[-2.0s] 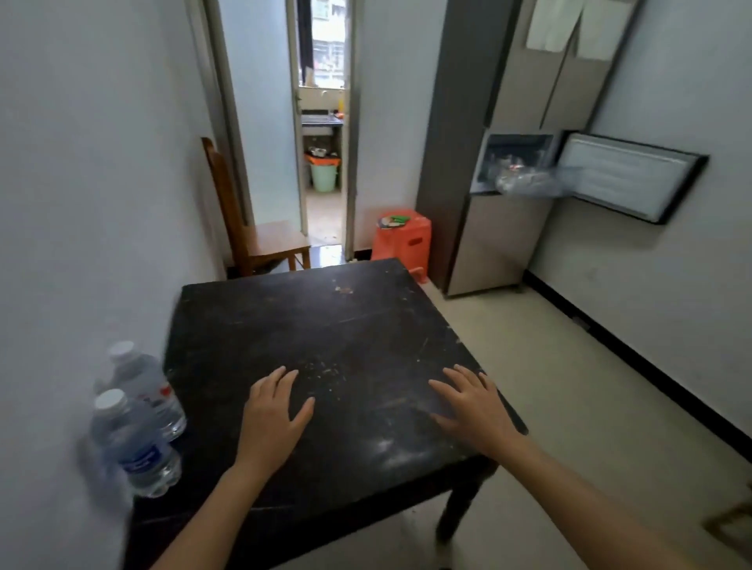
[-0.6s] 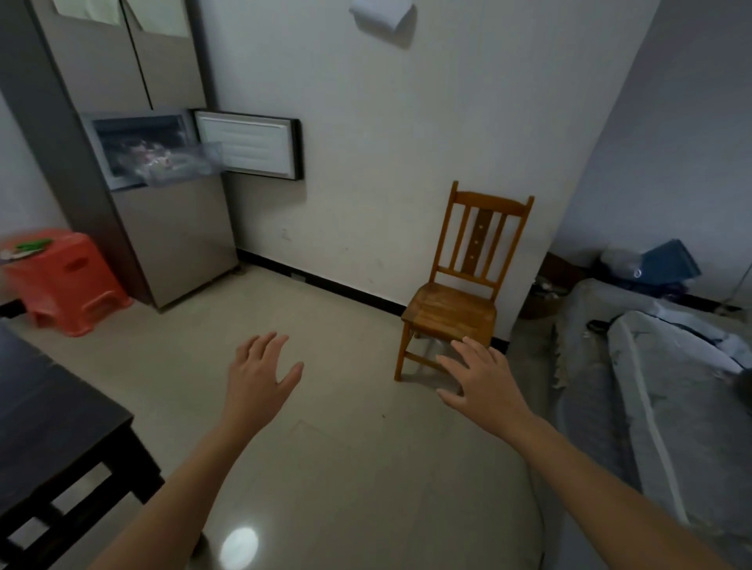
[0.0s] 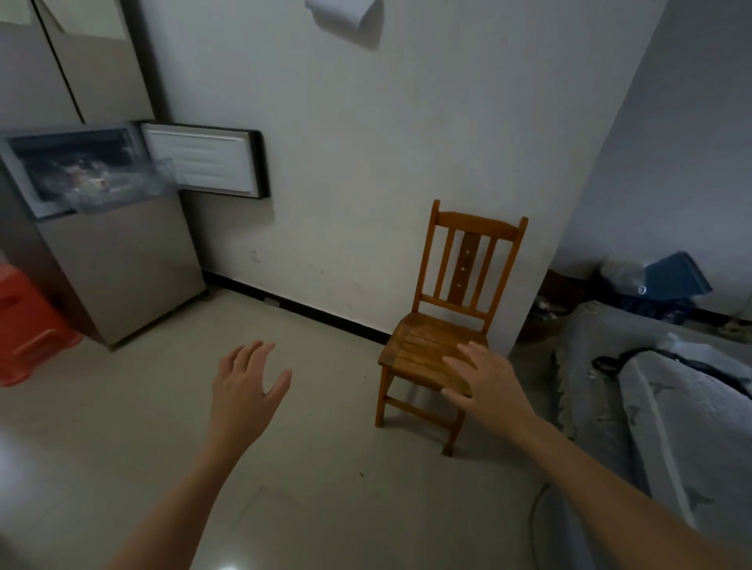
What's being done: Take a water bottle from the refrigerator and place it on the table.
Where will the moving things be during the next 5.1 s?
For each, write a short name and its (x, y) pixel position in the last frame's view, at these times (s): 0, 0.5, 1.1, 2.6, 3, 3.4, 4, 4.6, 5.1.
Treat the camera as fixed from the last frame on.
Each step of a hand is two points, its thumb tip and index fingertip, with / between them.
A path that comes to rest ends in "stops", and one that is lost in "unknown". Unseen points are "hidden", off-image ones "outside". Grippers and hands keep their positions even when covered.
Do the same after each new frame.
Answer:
left hand: (288, 370)/(268, 354) (339, 283)/(309, 281) (257, 253)/(236, 243) (144, 188)/(127, 182) (129, 185)/(115, 182) (114, 171)/(101, 169) (103, 158)/(90, 169) (82, 174)/(81, 173) (91, 187)/(87, 190)
right hand: (439, 386)/(441, 350) (438, 290)/(431, 274) (356, 254)/(349, 238) (215, 183)/(208, 179) (187, 175)/(185, 178) (163, 161)/(156, 154) (139, 159)/(132, 156) (96, 165)/(87, 160) (96, 174)/(85, 167)

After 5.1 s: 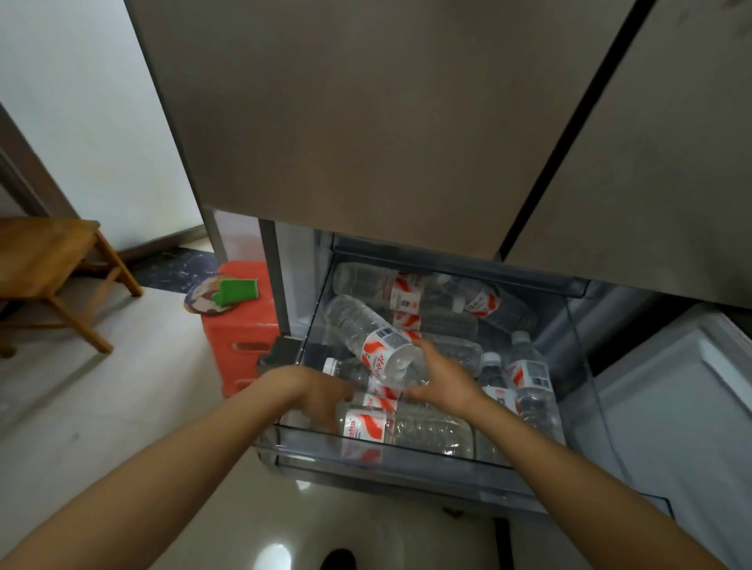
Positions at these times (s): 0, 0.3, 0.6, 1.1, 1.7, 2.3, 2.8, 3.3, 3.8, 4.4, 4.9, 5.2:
clear water bottle with red and white label: (376, 344) (414, 349) (488, 365) (550, 390) (549, 401) (546, 400) (495, 335) (297, 311) (193, 526) outside hidden hidden
clear water bottle with red and white label: (394, 434) (395, 431) (412, 415) (412, 382) (446, 376) (440, 376) (378, 342) outside outside hidden hidden hidden
left hand: (338, 435)/(353, 397) (343, 430)/(359, 388) (386, 409)/(412, 356) (412, 360)/(435, 312) (463, 351)/(456, 307) (469, 382)/(441, 306) (398, 336)/(339, 274) (29, 419)/outside unknown
right hand: (397, 390)/(408, 335) (455, 372)/(445, 324) (518, 339)/(512, 312) (550, 328)/(549, 292) (545, 358)/(578, 329) (522, 383)/(581, 330) (470, 337)/(532, 259) (286, 332)/(330, 194) outside/(96, 452) unknown

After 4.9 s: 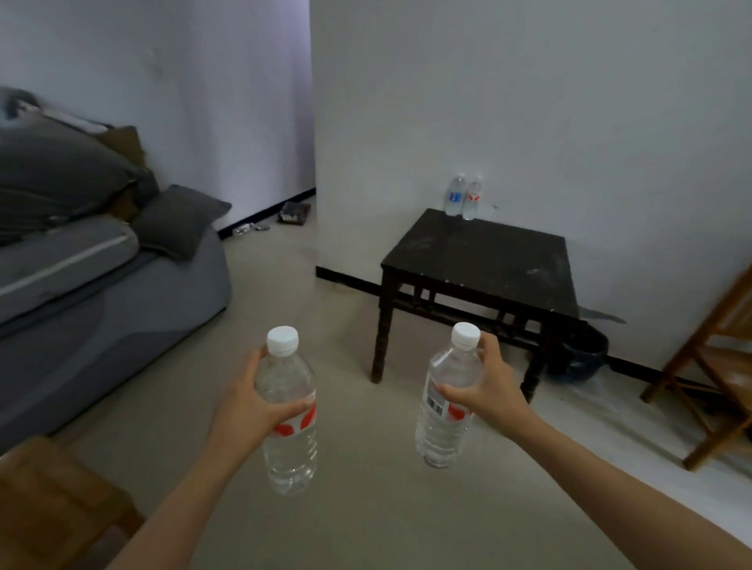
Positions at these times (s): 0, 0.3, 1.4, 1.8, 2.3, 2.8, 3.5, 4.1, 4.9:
clear water bottle with red and white label: (448, 397) (387, 378) (299, 246) (294, 221) (328, 208) (330, 201) (343, 182) (393, 189) (449, 207)
clear water bottle with red and white label: (288, 413) (254, 398) (216, 256) (228, 228) (274, 211) (283, 208) (308, 186) (357, 190) (435, 211)
left hand: (320, 408)/(282, 348) (271, 382)/(238, 329) (223, 223)/(200, 206) (225, 198)/(213, 181) (274, 184)/(266, 168) (286, 182)/(278, 169) (303, 156)/(303, 152) (356, 160)/(358, 160) (435, 184)/(436, 177)
right hand: (434, 388)/(462, 332) (369, 363)/(393, 313) (280, 231)/(298, 207) (277, 205)/(300, 188) (314, 194)/(333, 179) (318, 187)/(334, 175) (335, 171)/(353, 163) (386, 177)/(405, 171) (444, 195)/(464, 190)

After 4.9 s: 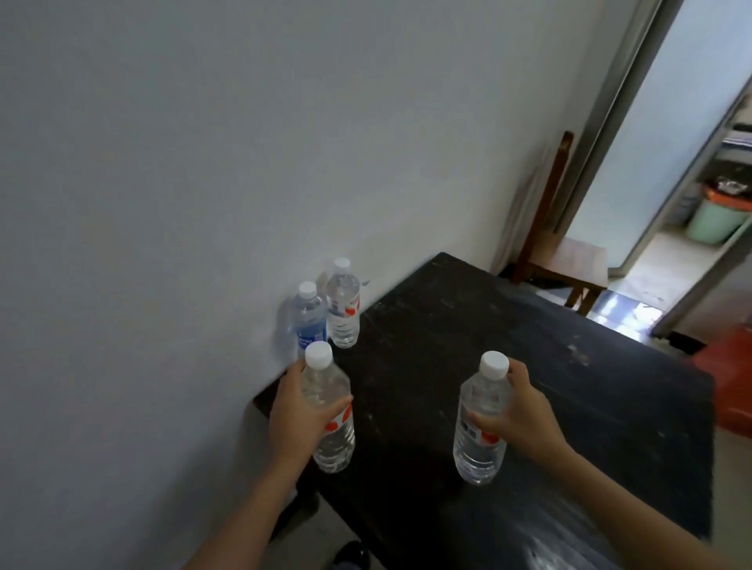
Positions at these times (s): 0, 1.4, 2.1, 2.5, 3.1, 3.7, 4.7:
clear water bottle with red and white label: (483, 420) (395, 268) (390, 278) (386, 271) stops
clear water bottle with red and white label: (328, 408) (378, 303) (370, 309) (369, 306) (366, 281) stops
left hand: (352, 392)/(322, 366) (388, 284)/(369, 262) (374, 249)/(375, 243) (371, 247)/(373, 242) (370, 302)/(366, 288) (311, 365)/(315, 348) outside
right hand: (465, 415)/(490, 358) (381, 260)/(394, 239) (382, 253)/(389, 243) (386, 245)/(394, 225) (443, 303)/(449, 282) (451, 410)/(459, 374) unknown

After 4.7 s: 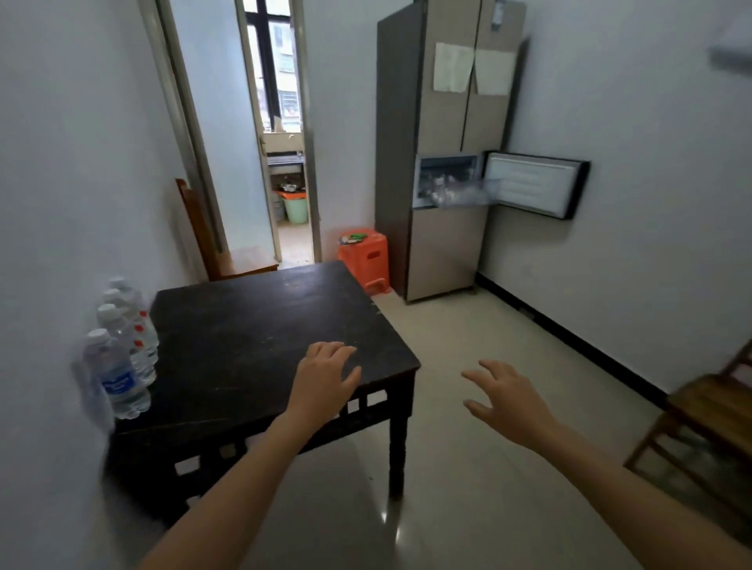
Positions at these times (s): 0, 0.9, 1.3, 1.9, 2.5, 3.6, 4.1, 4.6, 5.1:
left hand: (359, 362)/(354, 340) (719, 386)/(681, 377) outside/(726, 338) outside/(741, 274) (646, 248)/(640, 239) (576, 192)/(566, 191) (526, 194)/(522, 190) (504, 189)/(497, 190) (482, 178)/(478, 176)
right hand: (462, 397)/(461, 362) outside outside outside (748, 276)/(738, 267) (623, 204)/(618, 198) (572, 194)/(565, 190) (536, 189)/(530, 185) (509, 178)/(505, 174)

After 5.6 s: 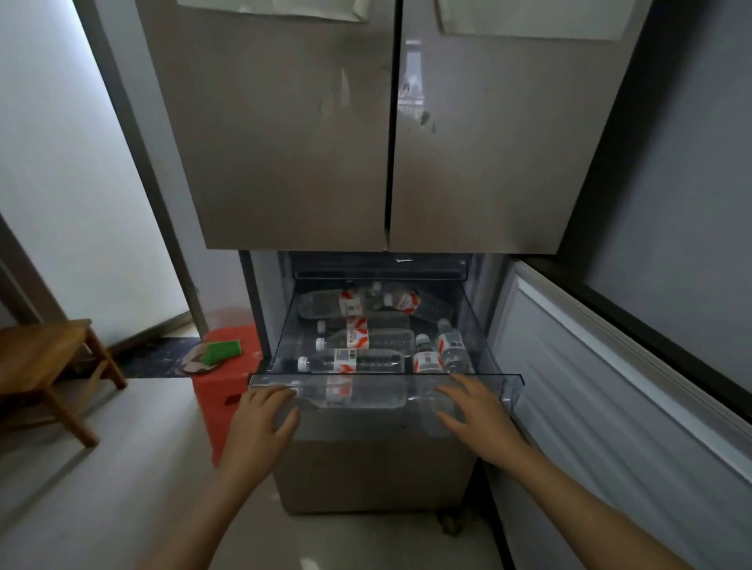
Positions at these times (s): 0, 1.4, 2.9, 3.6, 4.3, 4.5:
clear water bottle with red and white label: (428, 370) (432, 380) (421, 343) stops
clear water bottle with red and white label: (354, 362) (354, 362) (357, 368) (338, 330) (339, 336) (336, 326)
left hand: (297, 409)/(292, 396) (312, 357)/(307, 358) (317, 366)/(318, 358) (347, 305)/(337, 304) (350, 341)/(337, 310) (347, 331)/(332, 298)
right hand: (434, 408)/(432, 377) (411, 358)/(407, 346) (415, 345)/(416, 305) (410, 345)/(442, 296) (406, 346)/(428, 314) (404, 342)/(421, 317)

